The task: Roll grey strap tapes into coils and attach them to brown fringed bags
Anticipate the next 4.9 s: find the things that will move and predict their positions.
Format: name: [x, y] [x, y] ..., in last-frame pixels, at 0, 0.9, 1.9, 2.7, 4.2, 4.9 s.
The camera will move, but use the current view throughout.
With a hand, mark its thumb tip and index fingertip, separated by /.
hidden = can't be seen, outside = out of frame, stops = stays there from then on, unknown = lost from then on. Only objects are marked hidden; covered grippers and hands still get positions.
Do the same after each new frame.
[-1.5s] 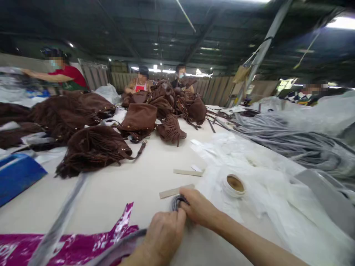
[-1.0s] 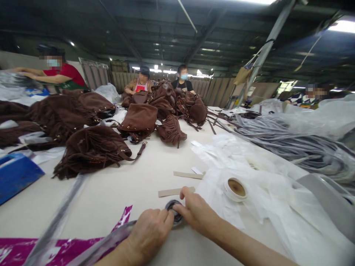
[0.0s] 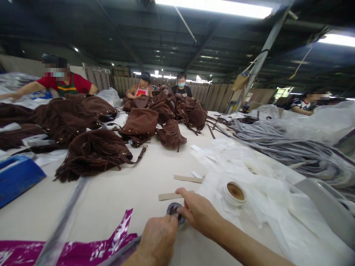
grey plastic-wrapped strap: [175, 212] [175, 217] [181, 216] [190, 213] [185, 213] [184, 218]
left hand: [167, 231]/[175, 228] [167, 230]/[174, 215] [174, 237]/[181, 225] [186, 225]/[189, 222] [184, 235]/[186, 231] [178, 228]/[181, 225]
right hand: [182, 210]/[176, 200] [184, 232]/[177, 229] [186, 234]/[186, 239] [195, 223]/[189, 227] [195, 230]/[190, 234] [194, 227]/[191, 234]

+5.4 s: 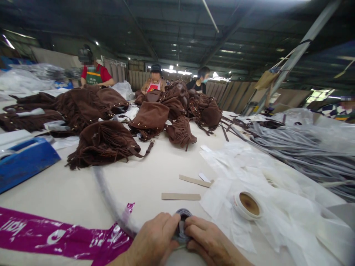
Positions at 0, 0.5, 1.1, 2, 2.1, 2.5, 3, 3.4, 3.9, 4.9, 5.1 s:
grey plastic-wrapped strap: [183, 224] [183, 223] [181, 212] [190, 219] [188, 226] [186, 223] [189, 230] [190, 223] [192, 222] [183, 219] [183, 225]
brown fringed bag: [104, 144] [104, 144] [104, 144] [104, 144] [104, 144] [105, 151] [106, 153] [105, 157] [108, 161] [107, 170] [106, 170]
left hand: [176, 236]/[182, 219] [180, 237]/[184, 232] [189, 231]/[190, 234] [183, 245]/[192, 231] [181, 245]/[192, 241] [185, 244]/[197, 226] [182, 243]/[190, 233] [185, 236]/[191, 224] [190, 242]/[193, 233] [184, 237]/[187, 233] [178, 238]/[183, 237]
right hand: [190, 242]/[193, 250] [189, 241]/[185, 243] [193, 234]/[180, 210] [197, 235]/[181, 210] [201, 240]/[182, 216] [199, 241]/[190, 206] [201, 246]/[186, 219] [200, 244]/[187, 225] [205, 246]/[188, 224] [196, 241]/[189, 234] [195, 242]/[191, 240]

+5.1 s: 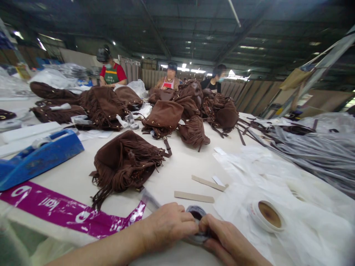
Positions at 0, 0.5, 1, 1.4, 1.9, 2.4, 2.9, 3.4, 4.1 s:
grey plastic-wrapped strap: [196, 223] [194, 220] [192, 217] [190, 217] [193, 215] [198, 216] [196, 218] [193, 218] [185, 207]
brown fringed bag: [126, 162] [126, 165] [127, 170] [128, 173] stops
left hand: [191, 235]/[195, 235] [189, 232]/[192, 233] [186, 224]/[194, 226] [185, 228]/[193, 217] [185, 220]/[192, 225] [194, 223]/[195, 223] [193, 223]/[192, 225] [184, 227]/[191, 226] [180, 217]/[182, 211]
right hand: [208, 241]/[204, 239] [206, 239]/[198, 235] [204, 238]/[191, 224] [201, 236]/[193, 226] [202, 238]/[198, 231] [199, 237]/[198, 231] [199, 234]/[196, 227] [199, 235]/[197, 232] [195, 220]/[181, 200]

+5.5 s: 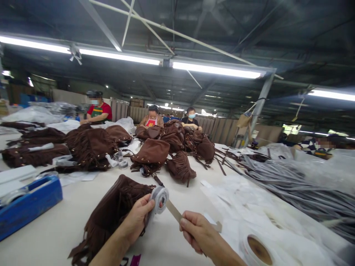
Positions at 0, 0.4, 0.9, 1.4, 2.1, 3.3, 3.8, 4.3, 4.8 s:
grey plastic-wrapped strap: [159, 200] [163, 201] [169, 210] [169, 212] [167, 212] [165, 224] [164, 227] [167, 230] [168, 229]
tan cardboard strip: [177, 216] [177, 217] [172, 218] [171, 220] [172, 226] [167, 216] [169, 219] [169, 224] [172, 226]
left hand: [159, 200]/[161, 203] [164, 206]/[165, 205] [168, 219]/[174, 214] [167, 220]/[170, 222] [166, 218]/[165, 199] [163, 234]/[169, 206] [167, 234]/[163, 228] [165, 234]/[167, 232] [168, 237]/[167, 237]
right hand: [179, 219]/[182, 229] [179, 218]/[179, 230] [172, 215]/[171, 224] [170, 214]/[169, 216] [172, 220]/[175, 223] [170, 230]/[171, 234] [171, 227]/[170, 231] [173, 228]/[169, 233] [174, 229]/[174, 228]

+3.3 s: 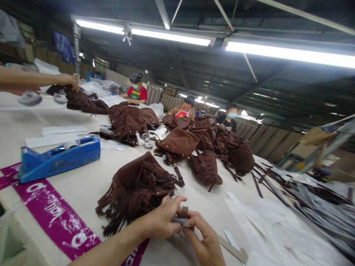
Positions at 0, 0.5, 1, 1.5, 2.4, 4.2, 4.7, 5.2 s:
grey plastic-wrapped strap: [181, 220] [179, 222] [182, 227] [183, 227] [189, 230] hidden hidden [189, 211]
tan cardboard strip: [184, 212] [185, 216] [184, 222] [187, 226] hidden hidden hidden hidden
left hand: [176, 229]/[188, 203] [181, 231]/[178, 223] [178, 230]/[181, 230] [181, 235]/[180, 234] [184, 235]/[187, 236] unknown
right hand: [185, 228]/[186, 234] [186, 225]/[184, 229] [189, 229]/[184, 232] [190, 231]/[190, 230] [196, 245]/[188, 243] unknown

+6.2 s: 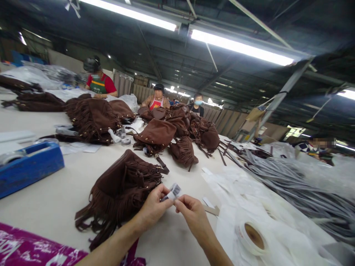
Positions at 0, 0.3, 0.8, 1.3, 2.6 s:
left hand: [175, 200]/[172, 198] [174, 197]/[171, 197] [179, 200]/[173, 201] [175, 197]/[170, 199] [174, 209]/[170, 191]
right hand: [175, 200]/[177, 211] [175, 201]/[177, 211] [177, 206]/[180, 199] [178, 201]/[185, 189] [184, 204]/[179, 214]

